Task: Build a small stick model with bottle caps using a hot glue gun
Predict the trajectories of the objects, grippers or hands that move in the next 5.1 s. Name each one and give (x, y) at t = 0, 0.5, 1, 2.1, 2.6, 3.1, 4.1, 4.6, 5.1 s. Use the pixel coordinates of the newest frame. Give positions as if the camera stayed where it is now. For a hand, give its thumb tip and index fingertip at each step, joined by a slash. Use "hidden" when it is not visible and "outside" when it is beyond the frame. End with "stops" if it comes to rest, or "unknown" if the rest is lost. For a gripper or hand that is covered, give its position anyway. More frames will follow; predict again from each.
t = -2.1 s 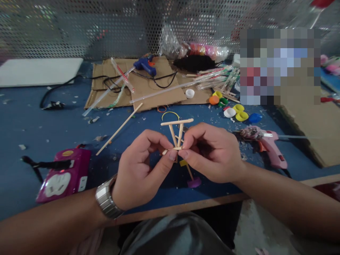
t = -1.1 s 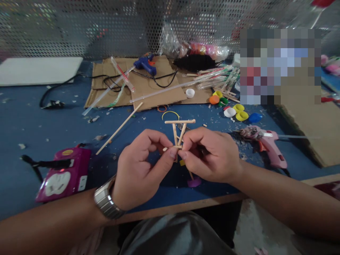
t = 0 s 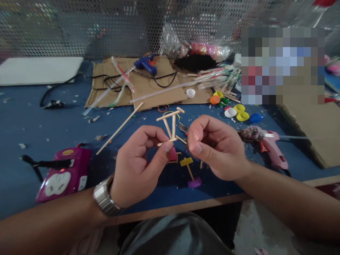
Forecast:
small wooden stick frame: (171, 127) (171, 128) (171, 128) (165, 121) (166, 120) (166, 120) (171, 133) (174, 139) (179, 139)
left hand: (172, 142)/(167, 143) (171, 143)/(167, 143) (171, 143)/(168, 143) (166, 137)/(162, 139) (167, 134)/(163, 138) (169, 136)/(163, 137) (174, 140)/(167, 129) (177, 146)/(167, 134) (183, 144)/(165, 124)
right hand: (183, 157)/(198, 143) (182, 167)/(200, 144) (185, 148)/(190, 144) (188, 142)/(192, 150) (182, 131)/(181, 132) (174, 136)/(173, 138) (261, 116)/(277, 126) (260, 147)/(263, 149) (337, 148)/(266, 126)

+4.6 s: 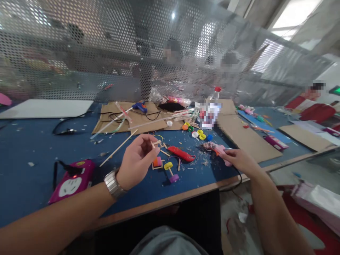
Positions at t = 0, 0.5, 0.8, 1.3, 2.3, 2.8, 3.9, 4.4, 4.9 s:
small wooden stick frame: (160, 145) (161, 140) (153, 144) (155, 162) (159, 170) (161, 169) (164, 161) (162, 151) (165, 151)
pink hot glue gun: (219, 150) (212, 129) (182, 117) (179, 133) (171, 140) (172, 139) (175, 136) (181, 132) (181, 131)
left hand: (162, 148)/(156, 143) (163, 140)/(155, 135) (154, 138)/(148, 138) (161, 152)/(156, 155) (165, 164)/(156, 159) (166, 163)/(154, 161) (162, 159)/(162, 161) (158, 151)/(157, 155) (159, 152)/(158, 156)
right hand: (216, 155)/(220, 158) (212, 138)/(203, 137) (179, 125)/(178, 125) (177, 143)/(173, 145) (162, 157)/(162, 149) (162, 161)/(163, 151) (164, 155)/(165, 148) (176, 137)/(172, 138) (170, 145)/(171, 137)

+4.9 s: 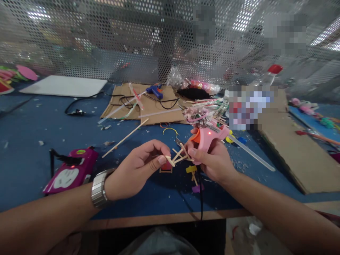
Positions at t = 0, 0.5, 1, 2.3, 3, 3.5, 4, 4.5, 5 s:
small wooden stick frame: (178, 156) (177, 157) (175, 149) (160, 131) (162, 132) (158, 129) (159, 133) stops
pink hot glue gun: (207, 132) (205, 133) (213, 130) (204, 146) (214, 139) (208, 142) (206, 147) stops
left hand: (170, 157)/(168, 159) (166, 159)/(173, 152) (164, 156)/(168, 159) (158, 146)/(153, 146) (159, 146)/(155, 143) (157, 146)/(154, 145) (156, 150)/(156, 152) (159, 152)/(157, 154) (159, 152)/(157, 154)
right hand: (187, 149)/(189, 135) (181, 155)/(186, 143) (211, 131)/(199, 132) (188, 157)/(187, 151) (209, 148)/(207, 153) (199, 152)/(196, 152) (194, 160)/(185, 153) (195, 161)/(187, 151) unknown

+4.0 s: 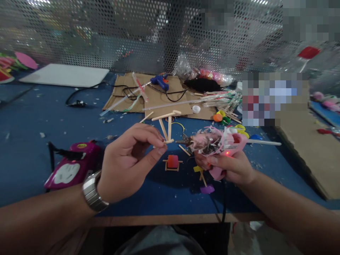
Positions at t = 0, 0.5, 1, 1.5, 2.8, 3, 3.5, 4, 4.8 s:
pink hot glue gun: (219, 145) (218, 146) (220, 146) (221, 146) (222, 138) (217, 139) (227, 134) (228, 136) (214, 143)

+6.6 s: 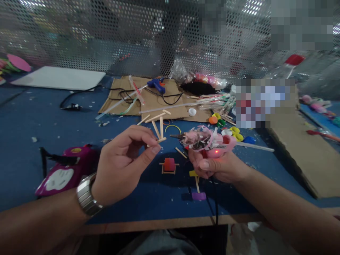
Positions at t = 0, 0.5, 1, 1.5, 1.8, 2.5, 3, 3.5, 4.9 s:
pink hot glue gun: (209, 143) (211, 143) (211, 140) (209, 142) (207, 143) (207, 140) (205, 143) (208, 142) (214, 137)
right hand: (198, 166)/(201, 167) (194, 165)/(202, 163) (192, 161)/(200, 160) (189, 162)/(191, 158) (189, 164)/(197, 167) (193, 160)/(186, 157) (193, 168)/(198, 167) (197, 161)/(201, 163) (198, 154)/(204, 150)

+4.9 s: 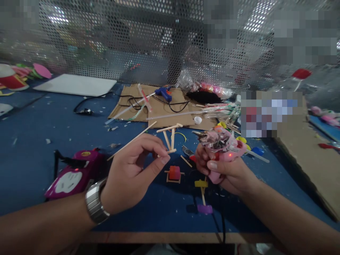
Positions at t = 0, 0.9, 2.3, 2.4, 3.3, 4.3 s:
pink hot glue gun: (222, 147) (220, 147) (217, 154) stops
left hand: (165, 154)/(166, 156) (165, 152)/(158, 144) (166, 155)/(165, 156) (167, 155)/(165, 156) (169, 158)/(167, 159) (169, 158)/(166, 159)
right hand: (206, 163)/(211, 159) (206, 165)/(213, 163) (202, 176)/(199, 164) (201, 174)/(197, 161) (197, 176)/(198, 165) (208, 176)/(205, 166)

